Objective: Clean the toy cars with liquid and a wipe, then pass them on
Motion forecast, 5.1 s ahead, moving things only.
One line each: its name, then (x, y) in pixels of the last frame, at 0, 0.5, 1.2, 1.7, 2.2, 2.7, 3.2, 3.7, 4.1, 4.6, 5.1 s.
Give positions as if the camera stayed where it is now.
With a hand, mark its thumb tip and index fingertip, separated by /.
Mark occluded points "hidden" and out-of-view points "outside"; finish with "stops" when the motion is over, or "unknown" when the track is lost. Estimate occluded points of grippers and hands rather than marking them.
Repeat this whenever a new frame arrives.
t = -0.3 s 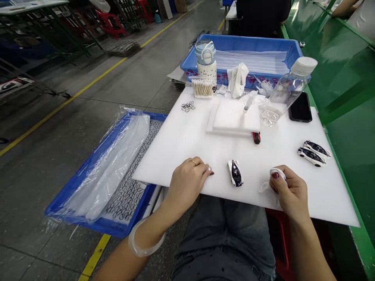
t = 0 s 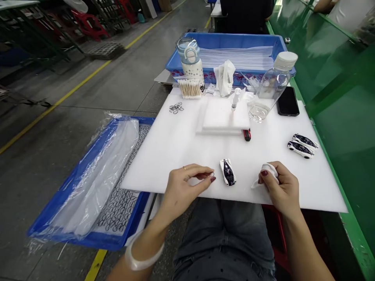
white and black toy car: (227, 172) (227, 172) (227, 172) (226, 171) (227, 172) (226, 171) (227, 171) (226, 171) (304, 161) outside outside
white wipe: (267, 172) (233, 179) (243, 175) (237, 173) (237, 173) (237, 174) (241, 172) (257, 145) (265, 145) stops
left hand: (214, 176)/(214, 172) (214, 183)/(217, 177) (217, 183)/(217, 176) (228, 178)/(230, 173) (223, 176)/(225, 165) (223, 176)/(226, 166) (224, 174)/(227, 167) (207, 167)/(208, 155) (211, 164)/(214, 159) (218, 168)/(220, 166) (211, 166)/(195, 180)
right hand: (261, 170)/(261, 175) (236, 183)/(227, 180) (244, 176)/(240, 178) (236, 174)/(235, 177) (235, 174)/(235, 176) (233, 174)/(235, 176) (238, 171)/(236, 176) (252, 149)/(255, 141) (294, 164)/(306, 148) (330, 151)/(333, 145) (300, 141)/(304, 136)

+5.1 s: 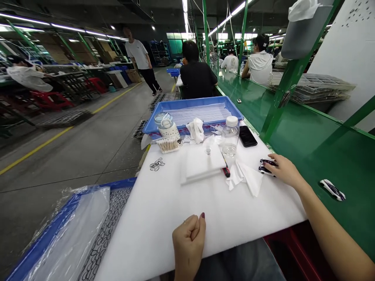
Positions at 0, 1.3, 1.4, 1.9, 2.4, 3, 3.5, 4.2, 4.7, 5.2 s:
white and black toy car: (267, 170) (250, 180) (220, 212) (218, 226) (224, 211) (225, 209) (225, 209) (229, 222) stops
clear plastic syringe: (209, 151) (209, 151) (209, 151) (212, 141) (259, 189) (247, 190) (247, 194) (212, 153) stops
left hand: (202, 216)/(190, 238) (216, 223)/(221, 205) (218, 218)/(222, 199) (219, 248)/(229, 214) (235, 215)/(228, 203) (234, 213)/(227, 204) (233, 213)/(228, 205) (232, 226)/(228, 208) stops
right hand: (265, 163)/(267, 158) (252, 192)/(251, 181) (230, 209)/(225, 199) (203, 150)/(205, 157) (270, 180)/(253, 204) (258, 179)/(249, 203) (258, 178)/(247, 207) (231, 139)/(224, 144) (256, 137)/(252, 132) (251, 139)/(246, 132)

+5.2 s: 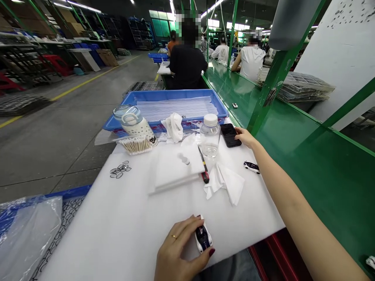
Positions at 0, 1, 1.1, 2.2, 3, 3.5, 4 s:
left hand: (208, 243)/(204, 223) (205, 222)/(209, 209) (207, 213)/(209, 207) (205, 209)/(208, 208) stops

